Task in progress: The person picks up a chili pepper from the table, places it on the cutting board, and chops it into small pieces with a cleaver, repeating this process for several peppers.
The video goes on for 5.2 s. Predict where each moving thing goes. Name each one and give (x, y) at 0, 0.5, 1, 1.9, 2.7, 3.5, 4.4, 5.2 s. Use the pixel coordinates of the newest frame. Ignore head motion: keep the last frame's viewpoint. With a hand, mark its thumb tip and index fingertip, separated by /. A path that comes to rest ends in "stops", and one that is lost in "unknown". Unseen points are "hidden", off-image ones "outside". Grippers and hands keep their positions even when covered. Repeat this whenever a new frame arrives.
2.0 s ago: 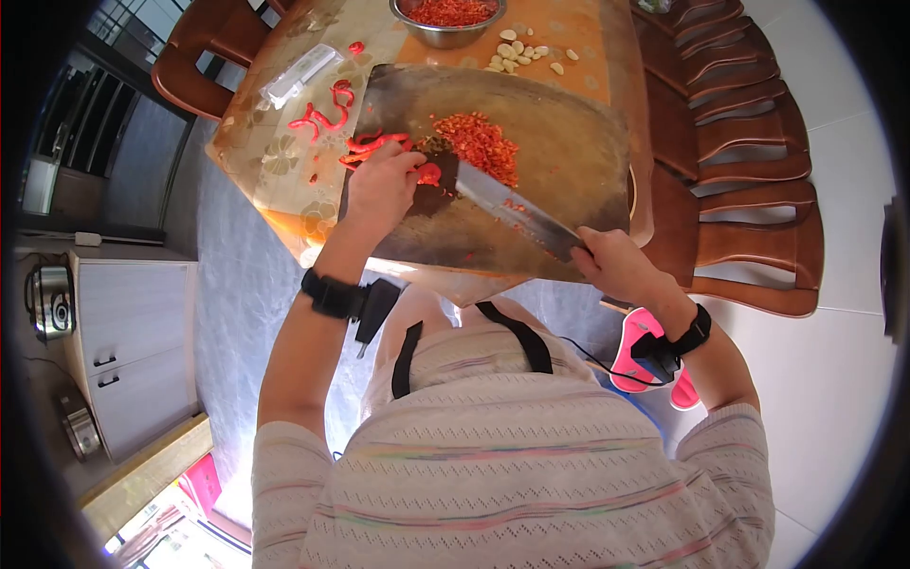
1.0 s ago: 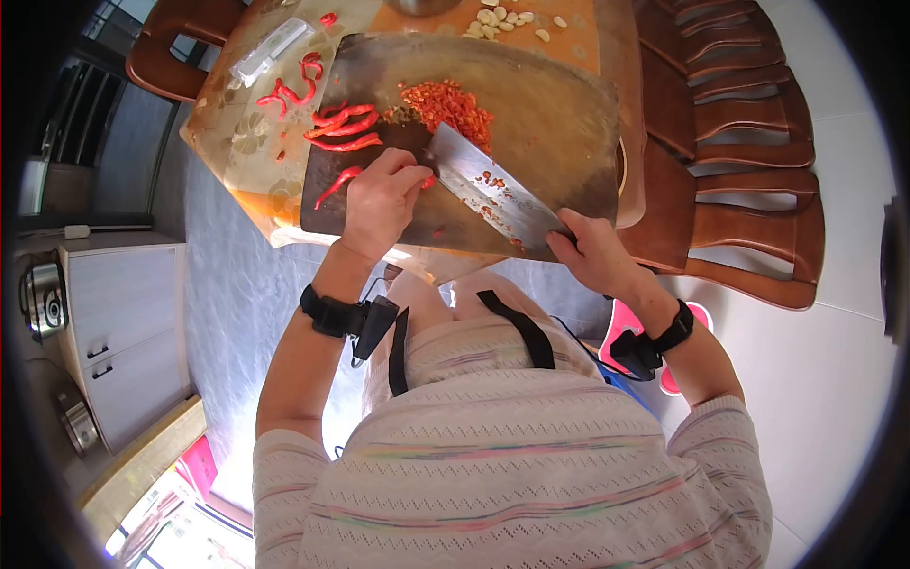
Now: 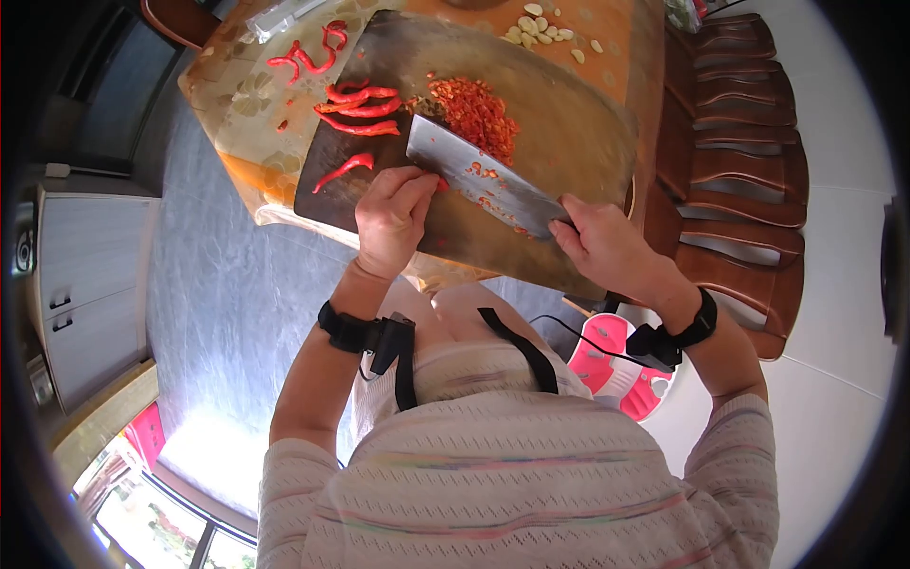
steel cleaver with black handle: (483, 179) (473, 179) (511, 171) (563, 179) (577, 199) (526, 251) (523, 252) (518, 248)
long red chili pepper: (344, 169) (344, 169) (344, 169) (344, 169) (456, 196) (487, 192) (486, 194) (482, 199)
left hand: (428, 186)/(435, 178) (427, 184)/(432, 176) (427, 181)/(430, 172) (380, 102)/(381, 93) (450, 206)/(455, 195) (473, 194)/(478, 188) (473, 196)/(480, 188) (461, 199)/(466, 193)
right hand: (558, 227)/(570, 223) (540, 225)/(555, 223) (565, 240)/(577, 240) (589, 249)/(601, 250) (588, 263)/(586, 272) (545, 304)/(536, 313) stops

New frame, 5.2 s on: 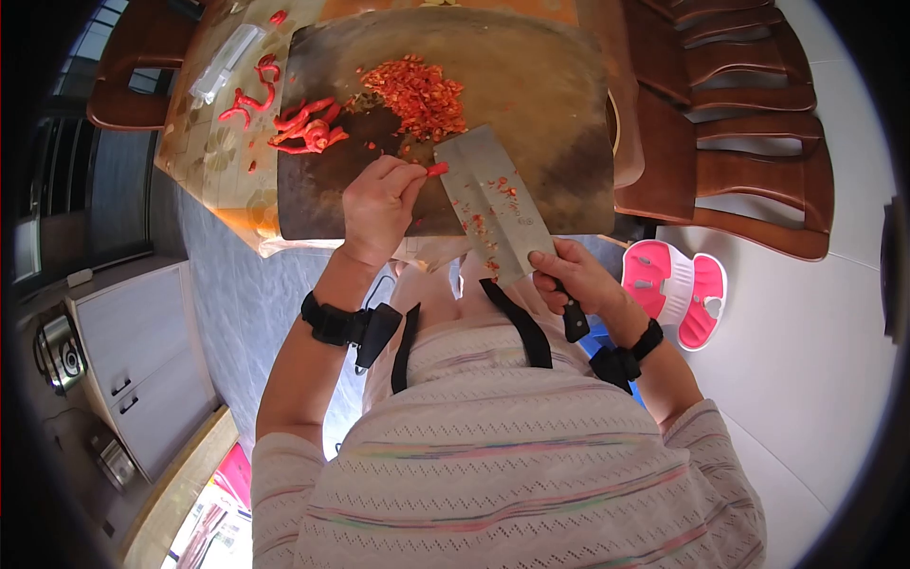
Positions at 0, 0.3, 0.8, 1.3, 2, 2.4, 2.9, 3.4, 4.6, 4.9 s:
steel cleaver with black handle: (495, 205) (491, 208) (486, 207) (474, 210) (519, 171) (422, 185) (417, 133) (418, 128) (363, 113) (357, 113)
long red chili pepper: (435, 169) (436, 171) (427, 175) (422, 182) (416, 167) (300, 154) hidden hidden hidden hidden
bunch of red chili peppers: (309, 127) (309, 127) (309, 127) (309, 127) (309, 127) (309, 127) (314, 121) (332, 136) (340, 134) (341, 130)
left hand: (419, 176)/(420, 169) (420, 177)/(423, 169) (403, 192)/(404, 188) (390, 196)/(390, 190) (402, 174)/(399, 166) (293, 168)/(291, 160) (314, 132)/(307, 94) (333, 157)/(324, 121) (340, 150)/(332, 131) (340, 148)/(335, 130)
right hand: (532, 254)/(527, 265) (532, 257)/(529, 268) (527, 254)/(526, 268) (516, 259)/(523, 273) (560, 231)/(559, 241) (492, 220)/(509, 217) (477, 190)/(493, 194) (471, 184)/(486, 189) (427, 161)/(441, 154) (419, 163)/(434, 156)

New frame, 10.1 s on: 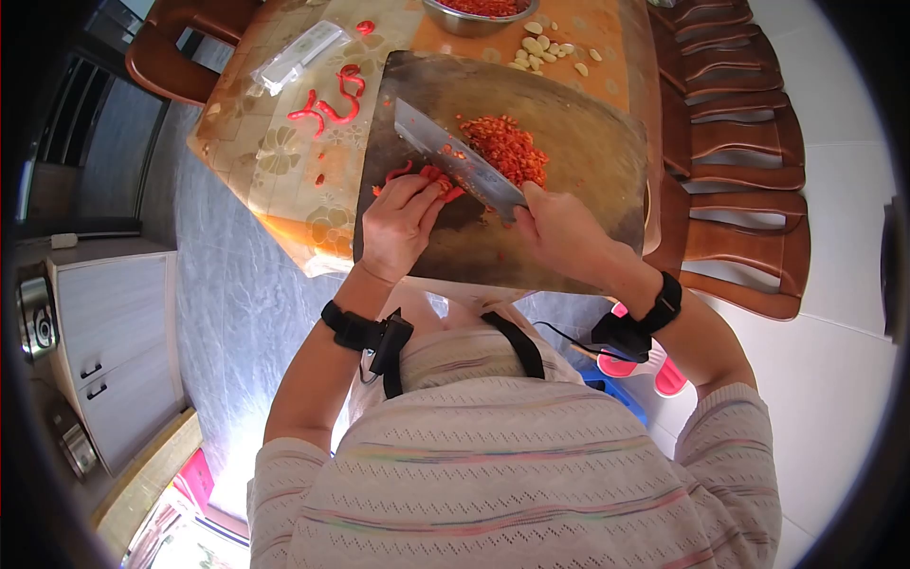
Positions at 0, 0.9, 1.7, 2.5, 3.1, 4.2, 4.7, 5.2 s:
steel cleaver with black handle: (459, 159) (443, 165) (452, 162) (451, 173) stops
right hand: (518, 212)/(530, 209) (506, 223)/(517, 217) (514, 217)/(525, 211) (516, 228)/(528, 219) (513, 223)/(525, 217) (501, 225)/(513, 223) (496, 229)/(507, 227) (509, 226)/(523, 222)

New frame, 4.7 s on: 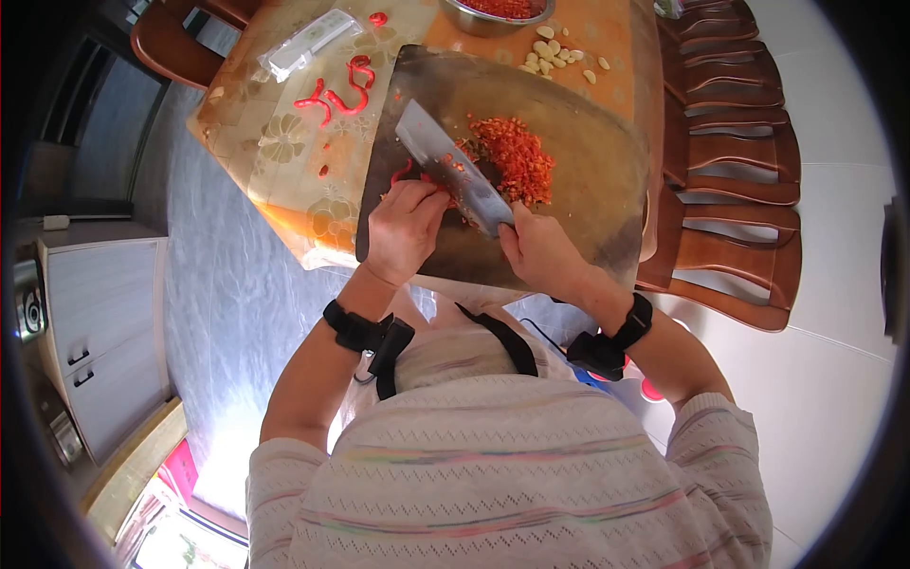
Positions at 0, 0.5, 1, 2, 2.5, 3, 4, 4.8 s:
right hand: (502, 230)/(513, 229) (517, 228)/(530, 225) (515, 225)/(527, 223) (518, 226)/(528, 221) (519, 224)/(530, 221) (508, 223)/(519, 222) (507, 232)/(521, 228) (489, 225)/(501, 228)

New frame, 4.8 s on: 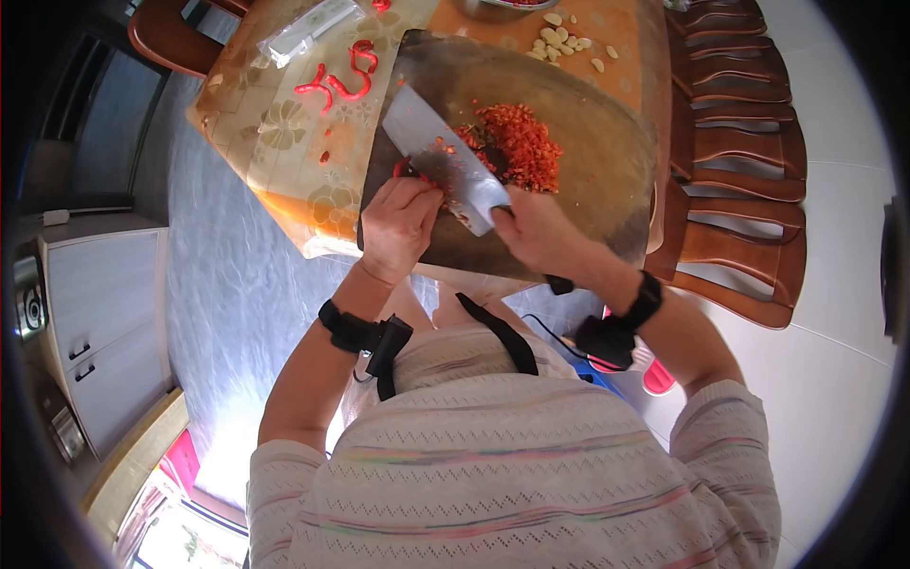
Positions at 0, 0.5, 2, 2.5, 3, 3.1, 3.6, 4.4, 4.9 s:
steel cleaver with black handle: (445, 158) (476, 153) (477, 161) (476, 162) (477, 171) (477, 171) (459, 168) stops
bunch of red chili peppers: (421, 176) (435, 181) (432, 188) (438, 185) (444, 187) stops
left hand: (435, 199)/(440, 195) (439, 203)/(444, 183) (424, 200)/(427, 181) (440, 182)/(434, 174) (446, 199)/(446, 188) stops
right hand: (494, 212)/(507, 217) (524, 213)/(535, 216) (524, 217)/(537, 215) (525, 219)/(535, 219) (532, 225)/(542, 225) (535, 222)/(546, 222) (521, 216)/(532, 213) stops

